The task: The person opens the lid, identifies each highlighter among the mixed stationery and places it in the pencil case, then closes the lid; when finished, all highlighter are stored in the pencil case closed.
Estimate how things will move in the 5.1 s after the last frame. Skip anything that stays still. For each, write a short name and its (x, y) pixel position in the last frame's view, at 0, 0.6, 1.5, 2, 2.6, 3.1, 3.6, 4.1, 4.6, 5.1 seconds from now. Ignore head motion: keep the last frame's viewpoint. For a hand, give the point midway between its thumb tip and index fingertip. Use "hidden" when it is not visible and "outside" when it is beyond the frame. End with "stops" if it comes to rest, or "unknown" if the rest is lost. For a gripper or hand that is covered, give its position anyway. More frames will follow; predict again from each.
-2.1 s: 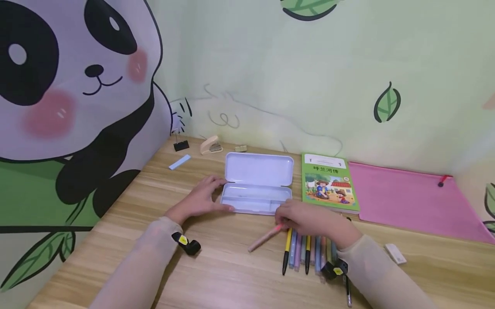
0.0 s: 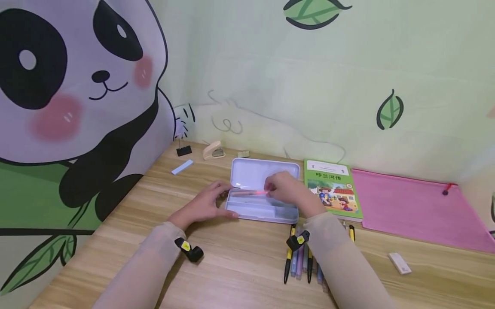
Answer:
blue highlighter: (294, 261) (294, 261) (294, 261) (294, 261) (294, 261) (294, 261) (294, 261) (295, 258) (286, 251) (287, 241)
yellow and black pen: (289, 254) (289, 254) (289, 254) (289, 254) (289, 254) (289, 254) (289, 254) (289, 254) (275, 246) (274, 244)
right hand: (263, 190) (263, 191) (260, 197) (262, 192) (284, 210) (294, 223) (288, 230) (289, 229) (290, 230) (294, 221)

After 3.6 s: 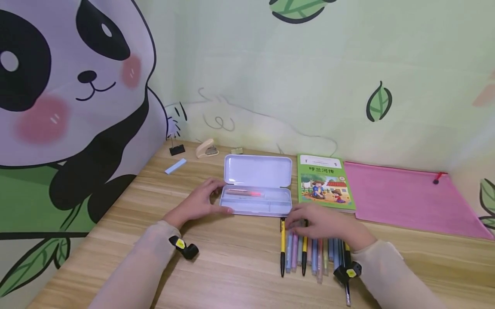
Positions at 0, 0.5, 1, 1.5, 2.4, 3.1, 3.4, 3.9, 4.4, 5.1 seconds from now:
blue highlighter: (288, 251) (287, 251) (278, 245) (278, 234) (258, 182) (243, 176) (244, 189) (243, 195) stops
yellow and black pen: (282, 247) (282, 247) (269, 240) stops
right hand: (282, 224) (283, 224) (284, 225) (287, 216) (274, 184) (258, 176) (255, 185) (255, 193) stops

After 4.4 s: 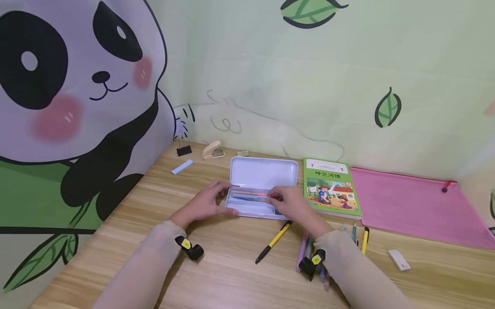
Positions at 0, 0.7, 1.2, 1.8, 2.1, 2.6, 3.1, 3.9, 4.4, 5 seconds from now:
right hand: (262, 196) (263, 193) (264, 193) (265, 193) (264, 192) (265, 189) (282, 196) (291, 223) (289, 224) (291, 228)

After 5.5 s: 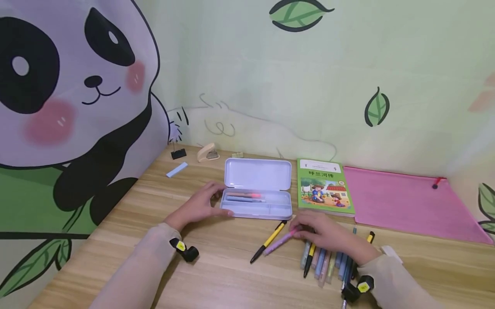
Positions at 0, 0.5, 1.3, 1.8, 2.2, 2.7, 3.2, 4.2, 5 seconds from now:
purple highlighter: (281, 241) (278, 234) (283, 204) (269, 195) (265, 197) (246, 197) (246, 200) stops
right hand: (286, 226) (286, 221) (291, 199) (271, 190) (269, 192) (256, 195) stops

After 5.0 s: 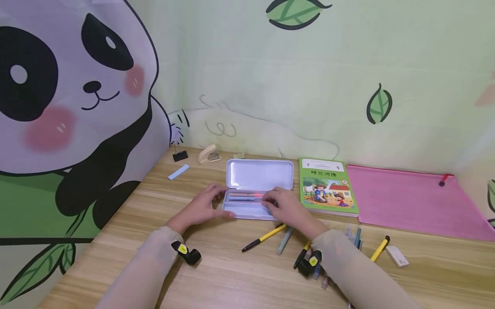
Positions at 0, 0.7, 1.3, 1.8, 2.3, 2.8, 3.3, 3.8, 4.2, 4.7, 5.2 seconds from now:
grey-green highlighter: (285, 240) (285, 240) (285, 240) (285, 240) (285, 240) (290, 238) (292, 242) (287, 236) (284, 235) (285, 234) (283, 226)
right hand: (258, 199) (259, 197) (276, 188) (303, 207) (289, 219) (292, 219) (294, 221) (293, 222) (292, 222) (294, 221) (294, 216)

